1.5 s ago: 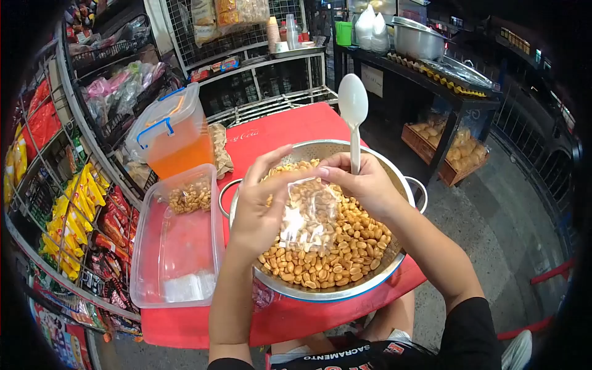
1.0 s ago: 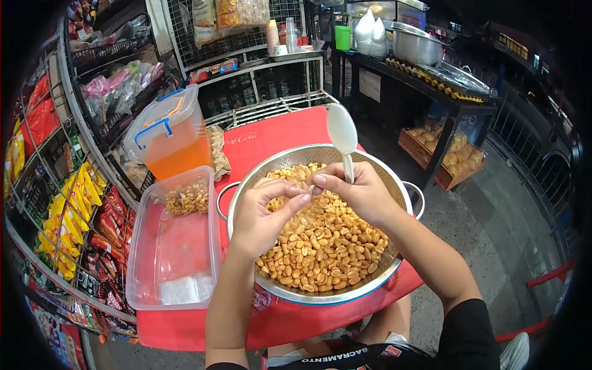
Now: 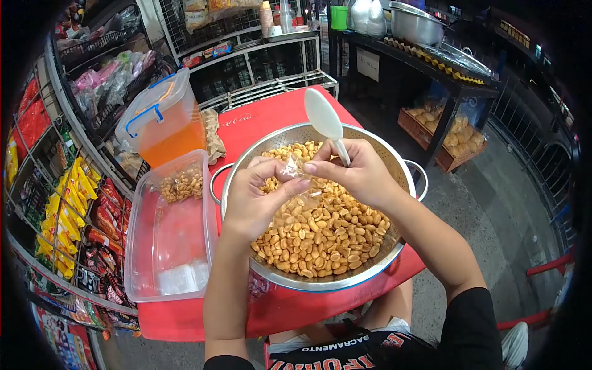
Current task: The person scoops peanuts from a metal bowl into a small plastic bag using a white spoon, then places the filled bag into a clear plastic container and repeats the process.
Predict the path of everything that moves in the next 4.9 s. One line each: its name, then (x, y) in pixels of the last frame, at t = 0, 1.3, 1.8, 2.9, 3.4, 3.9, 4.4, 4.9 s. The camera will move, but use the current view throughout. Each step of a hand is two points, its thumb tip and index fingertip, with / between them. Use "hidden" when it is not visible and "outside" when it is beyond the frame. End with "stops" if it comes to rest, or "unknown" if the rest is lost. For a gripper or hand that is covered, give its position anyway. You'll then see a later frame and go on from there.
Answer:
white plastic spoon: (333, 132) (354, 103) (328, 112) (321, 123) (307, 130) (329, 109) (362, 152) (362, 187)
small clear plastic bag: (296, 192) (295, 168) (299, 169) (297, 176) (298, 175) (295, 170) (290, 181) (287, 185)
left hand: (303, 186)/(296, 179) (290, 178)/(279, 165) (291, 177)/(280, 156) (290, 173)/(282, 158) (316, 194)/(293, 143) (309, 191)/(300, 156) (310, 196)/(300, 154) (305, 191)/(295, 153)
right hand: (309, 168)/(311, 170) (322, 147)/(322, 144) (312, 160)/(311, 151) (316, 174)/(322, 167) (313, 182)/(311, 157) (319, 158)/(311, 150) (376, 147)/(376, 142) (365, 186)/(366, 178)

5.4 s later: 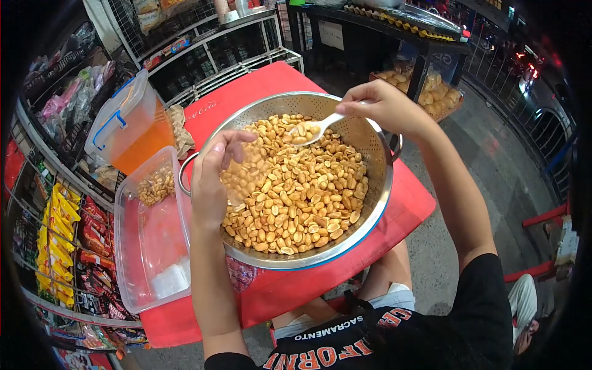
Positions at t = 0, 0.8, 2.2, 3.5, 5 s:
white plastic spoon: (324, 124) (307, 118) (237, 68) (336, 144) (338, 196)
small clear plastic bag: (245, 172) (254, 172) (251, 136) (259, 144) (237, 147)
left hand: (219, 146)/(248, 136) (237, 144)/(250, 151) (214, 131)/(223, 126) (236, 141)/(233, 138) (209, 135)/(209, 131)
right hand: (340, 111)/(345, 115) (328, 97)/(336, 95) (248, 117)/(251, 114) (331, 155)/(332, 143) (362, 185)/(359, 176)

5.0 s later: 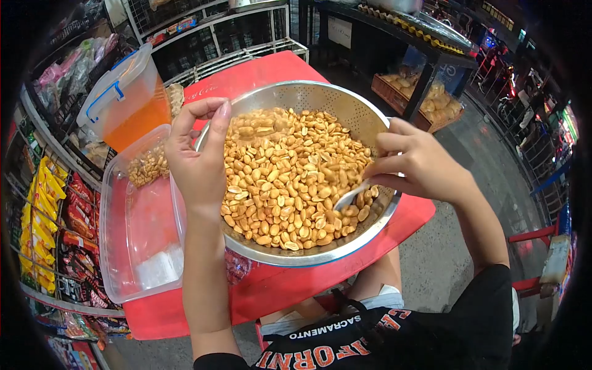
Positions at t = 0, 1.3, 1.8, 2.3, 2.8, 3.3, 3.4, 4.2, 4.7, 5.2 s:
white plastic spoon: (353, 192) (350, 143) (356, 90) (310, 63) (338, 117) (342, 139) (342, 131) (310, 71) (307, 23) (319, 54)
small clear plastic bag: (253, 128) (274, 129) (282, 133) (271, 129) (264, 127) (264, 128) (265, 129) (269, 132) (258, 123) (277, 121)
left hand: (224, 110)/(222, 106) (250, 119)/(246, 117) (261, 127)/(257, 121) (247, 120)/(243, 115) (242, 118)/(240, 112) (243, 118)/(240, 113) (241, 118)/(239, 113) (251, 124)/(248, 118) (240, 118)/(237, 112) (251, 122)/(243, 113)
right hand: (380, 183)/(378, 173) (366, 133)/(365, 130) (382, 76)/(379, 86) (347, 49)/(351, 38) (354, 108)/(356, 103) (348, 133)/(354, 127) (350, 124)/(359, 122) (331, 47)/(340, 47) (326, 57)/(330, 62) (283, 97)/(278, 95)

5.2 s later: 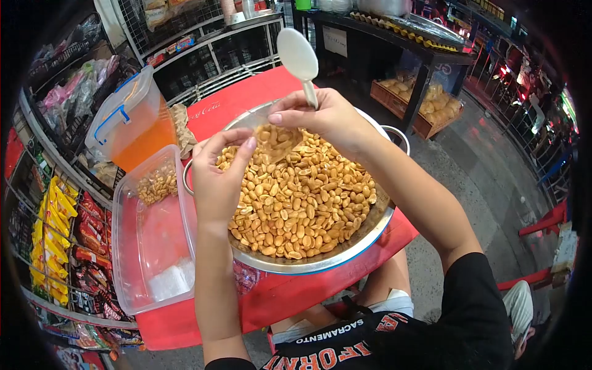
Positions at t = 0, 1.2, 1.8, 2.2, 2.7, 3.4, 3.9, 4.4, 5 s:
white plastic spoon: (305, 76) (296, 117) (288, 140) (303, 115) (299, 103) (293, 97) (344, 125) (347, 143) (342, 101)
small clear plastic bag: (273, 141) (268, 150) (271, 156) (271, 148) (265, 150) (263, 148) (260, 151) (262, 150) (269, 153)
left hand: (250, 143)/(242, 134) (251, 143)/(248, 146) (260, 148)/(243, 129) (253, 144)/(248, 139) (245, 141)/(240, 135) (245, 143)/(240, 134) (242, 141)/(237, 136) (240, 141)/(237, 135) (251, 145)/(249, 143)
right hand: (275, 119)/(271, 117) (276, 146)/(272, 138) (282, 152)/(272, 146) (276, 130)/(273, 129) (276, 140)/(266, 125) (282, 132)/(277, 128) (359, 113)/(362, 106) (358, 131)/(368, 128) (360, 87)/(377, 98)

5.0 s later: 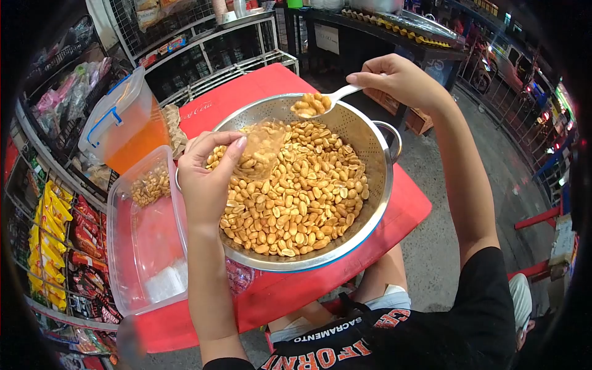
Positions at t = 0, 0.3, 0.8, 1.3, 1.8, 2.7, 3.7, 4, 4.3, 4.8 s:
white plastic spoon: (332, 97) (338, 126) (325, 95) (282, 60) (293, 58) (311, 92) (327, 88) (330, 81) stops
small clear plastic bag: (259, 151) (258, 149) (260, 152) (243, 149) (236, 145) (258, 143) (155, 174) (143, 200) (153, 194) (147, 191)
left hand: (241, 143)/(239, 141) (239, 143)/(238, 141) (242, 143)/(240, 142) (226, 134)/(224, 127) (213, 131)/(212, 124) (237, 138)/(235, 138) (142, 162)/(144, 145) (130, 195)/(130, 192) (142, 190)/(142, 187) (137, 184)/(135, 182)
right hand: (350, 82)/(367, 93) (351, 107)/(368, 110) (341, 73)/(365, 87) (315, 37)/(332, 34) (275, 94)/(270, 118) (268, 125)/(271, 124) (271, 106)/(267, 135) (274, 106)/(264, 135) (277, 104)/(265, 132) (275, 103)/(267, 131)

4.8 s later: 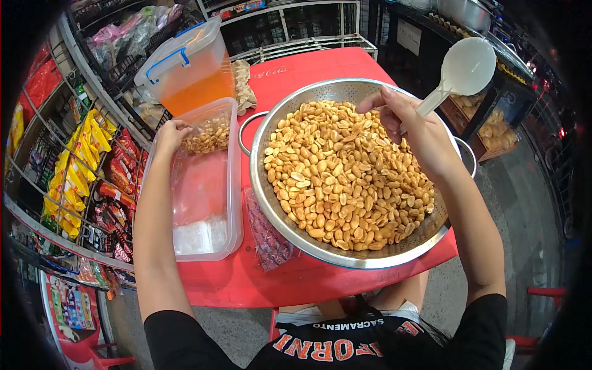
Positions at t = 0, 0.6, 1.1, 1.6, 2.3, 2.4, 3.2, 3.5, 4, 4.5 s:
left hand: (191, 130)/(189, 128) (195, 131)/(193, 130) (196, 130)/(189, 125) (208, 162)/(194, 157) (208, 162)/(195, 164) (207, 162)/(192, 165) (215, 152)/(198, 152) (214, 156)/(196, 154) (205, 173)/(190, 171) (179, 241)/(179, 226)

